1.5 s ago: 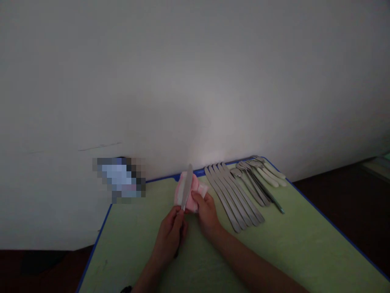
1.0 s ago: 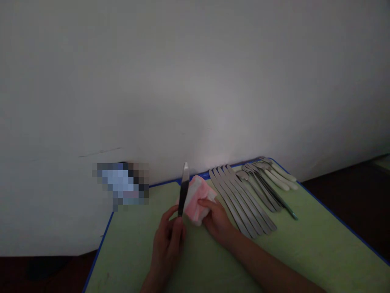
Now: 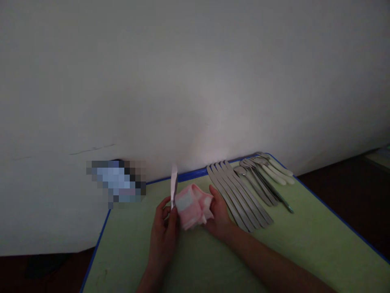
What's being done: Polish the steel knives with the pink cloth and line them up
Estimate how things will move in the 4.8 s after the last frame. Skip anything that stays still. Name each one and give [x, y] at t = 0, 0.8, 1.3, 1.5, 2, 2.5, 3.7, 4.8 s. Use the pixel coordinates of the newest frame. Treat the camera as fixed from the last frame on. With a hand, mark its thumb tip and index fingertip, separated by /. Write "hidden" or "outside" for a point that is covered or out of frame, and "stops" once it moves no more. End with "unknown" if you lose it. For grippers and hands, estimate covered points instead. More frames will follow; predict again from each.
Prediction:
steel table knife: [172, 208] [176, 202] [181, 203] [178, 203] [186, 203] [189, 201] [194, 207] [195, 195]
pink and white cloth: [194, 206] [195, 200] [193, 200] [192, 196] [199, 199] [193, 199] [200, 193] [192, 202]
left hand: [177, 206]/[172, 198] [178, 206]/[175, 201] [180, 212]/[180, 199] [179, 209]/[175, 197] [184, 215]/[183, 200] [187, 218]/[190, 211] [192, 235]/[193, 210] [186, 221]/[187, 230]
right hand: [206, 184]/[188, 186] [191, 199]/[189, 191] [190, 199]/[189, 190] [198, 190]/[190, 188] [197, 189]/[190, 189] [190, 198]/[188, 191] [200, 186]/[198, 188] [190, 200]/[187, 202]

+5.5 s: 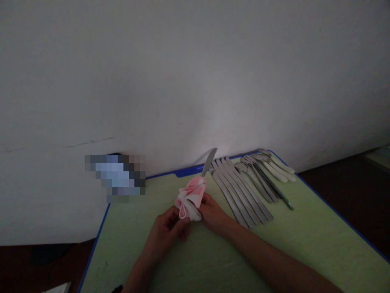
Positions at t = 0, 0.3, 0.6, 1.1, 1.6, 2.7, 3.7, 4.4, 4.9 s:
steel table knife: [199, 184] [202, 178] [200, 178] [197, 181] [197, 183] [196, 186] [194, 190] [195, 184] [193, 197]
left hand: [189, 216]/[186, 222] [188, 210]/[188, 221] [187, 212]/[191, 228] [187, 210]/[189, 230] [188, 212]/[190, 231] [183, 221]/[186, 245] [188, 219]/[192, 238] [190, 217]/[196, 234] [189, 220]/[194, 232]
right hand: [187, 201]/[183, 201] [185, 205]/[181, 204] [185, 206]/[181, 209] [187, 204]/[185, 212] [185, 203]/[181, 206] [185, 204]/[181, 208] [186, 199]/[180, 206] [186, 202]/[179, 205] [191, 192]/[183, 194]

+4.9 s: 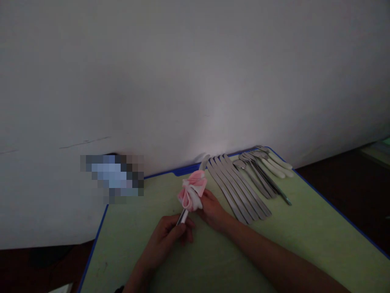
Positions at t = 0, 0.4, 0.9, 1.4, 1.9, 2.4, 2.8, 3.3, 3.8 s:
steel table knife: [192, 195] [191, 202] [186, 201] [192, 193] [189, 200] [180, 221] [186, 219] [188, 207] [189, 217]
pink and white cloth: [192, 191] [199, 184] [194, 190] [194, 191] [197, 188] [190, 195] [201, 184] [189, 194] [204, 184]
left hand: [188, 218]/[193, 230] [183, 216]/[177, 243] [177, 209]/[186, 217] [186, 209]/[186, 212] [183, 208]/[186, 213] [184, 211]/[189, 224] [186, 221]/[194, 232] [187, 213]/[190, 223] [189, 221]/[188, 239]
right hand: [189, 190]/[182, 193] [196, 183]/[192, 187] [193, 190]/[192, 196] [195, 189]/[190, 193] [196, 182]/[192, 190] [188, 194]/[187, 199] [200, 176]/[199, 184] [187, 191]/[184, 202] [203, 176]/[197, 188]

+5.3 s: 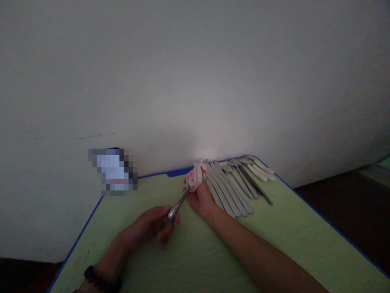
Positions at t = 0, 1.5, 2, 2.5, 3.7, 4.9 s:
steel table knife: [188, 190] [190, 174] [186, 189] [185, 185] [184, 189] [182, 189]
pink and white cloth: [196, 177] [181, 187] [193, 180] [186, 182] hidden [182, 184]
left hand: [171, 207]/[176, 222] [182, 201]/[178, 211] [175, 199]/[168, 213] [178, 200]/[177, 201] [176, 205]/[173, 214] [175, 205]/[172, 211]
right hand: [193, 168]/[192, 178] [180, 184]/[177, 194] [190, 171]/[186, 183] [186, 174]/[176, 186] unknown

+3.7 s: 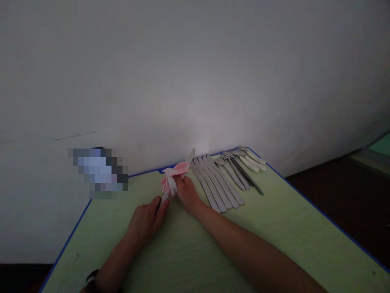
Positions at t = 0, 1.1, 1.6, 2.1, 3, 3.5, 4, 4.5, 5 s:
pink and white cloth: hidden [170, 180] [170, 181] [172, 180] [177, 178] [174, 179] [177, 168] [192, 161] [174, 171]

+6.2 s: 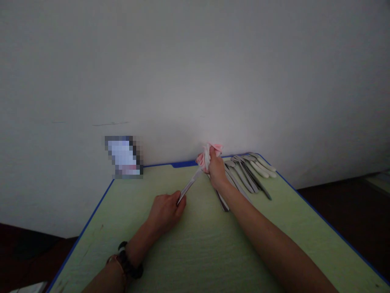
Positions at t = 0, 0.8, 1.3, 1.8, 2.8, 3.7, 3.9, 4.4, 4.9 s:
steel table knife: [193, 181] [193, 182] [187, 179] [192, 182] [195, 169] [195, 167] [196, 162] [192, 168] [194, 172]
pink and white cloth: [208, 157] [209, 158] [186, 177] hidden [194, 167] [187, 174] [186, 174] [185, 175] hidden
left hand: [183, 196]/[179, 206] [184, 196]/[180, 206] [181, 194]/[178, 205] [186, 197]/[177, 208] [180, 187]/[182, 201] [182, 189]/[180, 196] [181, 188]/[180, 197] [183, 187]/[179, 200] [183, 187]/[185, 194]
right hand: [211, 145]/[197, 159] [210, 148]/[196, 160] [188, 165]/[176, 183] unknown

